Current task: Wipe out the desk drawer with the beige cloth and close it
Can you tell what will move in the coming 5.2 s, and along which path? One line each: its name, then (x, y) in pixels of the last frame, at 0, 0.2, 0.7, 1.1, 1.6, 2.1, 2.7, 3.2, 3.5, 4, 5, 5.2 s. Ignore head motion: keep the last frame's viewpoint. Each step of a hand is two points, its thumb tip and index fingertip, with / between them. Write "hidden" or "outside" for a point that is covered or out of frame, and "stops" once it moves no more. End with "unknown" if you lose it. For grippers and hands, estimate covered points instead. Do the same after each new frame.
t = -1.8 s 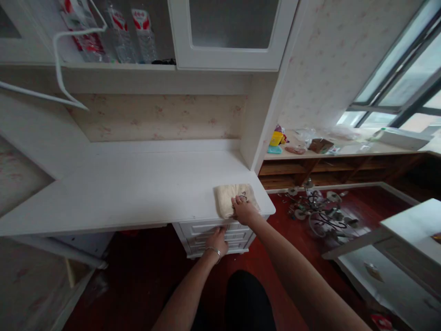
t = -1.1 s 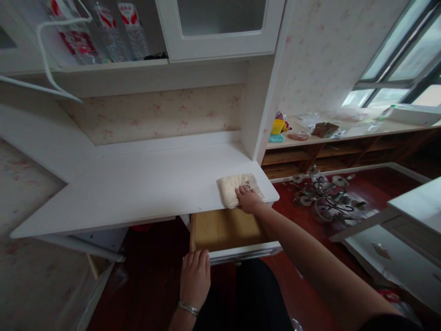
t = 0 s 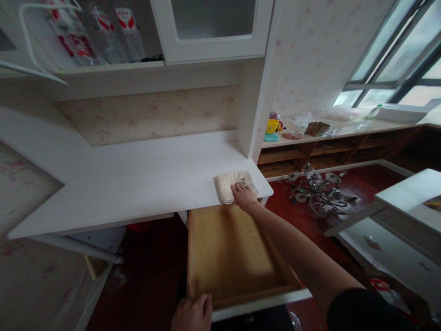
beige cloth: (233, 186) (235, 193) (211, 245) (214, 228) (243, 229) (238, 271) (208, 235) (239, 220) (247, 242) (219, 273) (239, 220) (245, 234)
right hand: (237, 196)/(232, 186) (240, 201)/(232, 194) (217, 254)/(207, 243) (212, 235)/(207, 229) (251, 241)/(240, 230) (247, 287)/(238, 282) (205, 244)/(200, 236) (239, 228)/(231, 220) (256, 254)/(244, 244) (228, 294)/(216, 280) (237, 227)/(233, 218) (249, 243)/(243, 233)

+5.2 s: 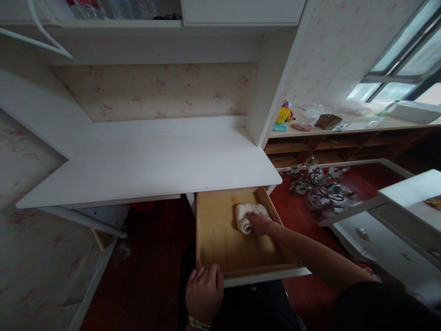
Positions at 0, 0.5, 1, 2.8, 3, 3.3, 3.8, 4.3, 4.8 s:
beige cloth: (252, 217) (238, 251) (216, 221) (214, 213) (227, 204) (260, 206) (267, 250) (217, 247) hidden
right hand: (255, 225)/(249, 217) (246, 264)/(238, 256) (214, 228)/(210, 224) (214, 219)/(211, 221) (236, 209)/(233, 211) (263, 210)/(261, 212) (269, 255)/(266, 252) (215, 246)/(212, 244) unknown

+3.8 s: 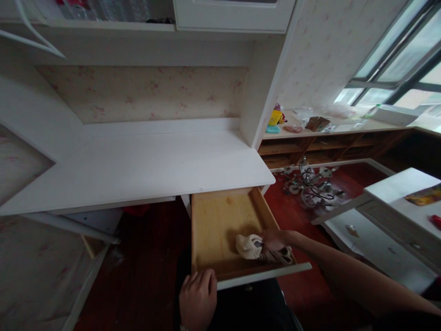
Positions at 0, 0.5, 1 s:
beige cloth: (262, 249) (213, 248) hidden
right hand: (264, 254)/(261, 252) (210, 247)/(208, 246) unknown

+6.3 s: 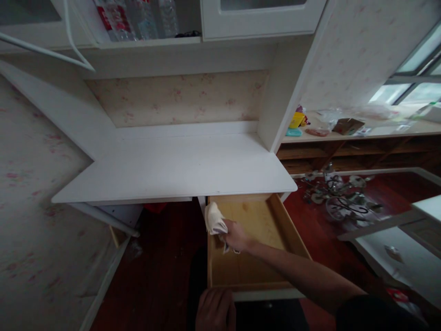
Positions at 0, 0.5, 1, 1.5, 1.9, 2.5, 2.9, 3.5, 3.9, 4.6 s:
beige cloth: (218, 224) (203, 267) (207, 212) (247, 240) (303, 281) (297, 239) (278, 206) (303, 265) (230, 276) (207, 253)
left hand: (226, 300)/(232, 292) (224, 308)/(230, 291) (222, 311)/(229, 289) (199, 302)/(193, 299) (216, 277)/(214, 277) (217, 272)/(220, 272) (216, 269)/(219, 271) (199, 288)/(199, 284) (201, 299)/(203, 289) (206, 303)/(204, 288)
right hand: (223, 235)/(215, 229) (215, 280)/(200, 274) (215, 218)/(204, 211) unknown

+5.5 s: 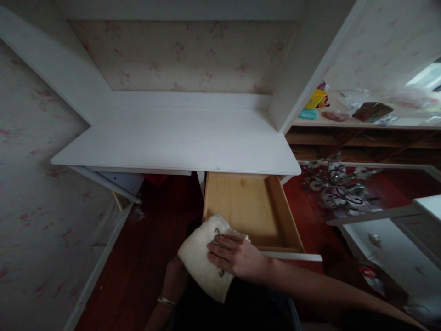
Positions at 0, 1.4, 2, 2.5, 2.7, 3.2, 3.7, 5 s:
beige cloth: (212, 257) (264, 197) (267, 189) (269, 182) (266, 180) (213, 183) (264, 187) hidden
right hand: (222, 264)/(209, 259) (263, 197)/(263, 192) unknown

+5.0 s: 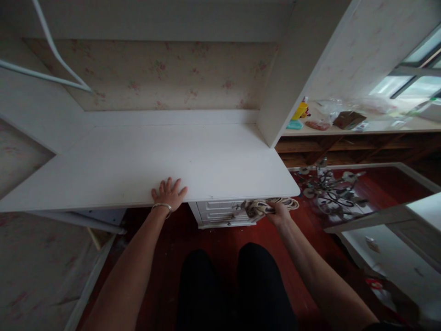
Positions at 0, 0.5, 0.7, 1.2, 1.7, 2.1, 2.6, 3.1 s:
beige cloth: hidden (214, 210) (200, 214) (266, 210) (264, 212) (215, 170) (201, 167) (201, 167)

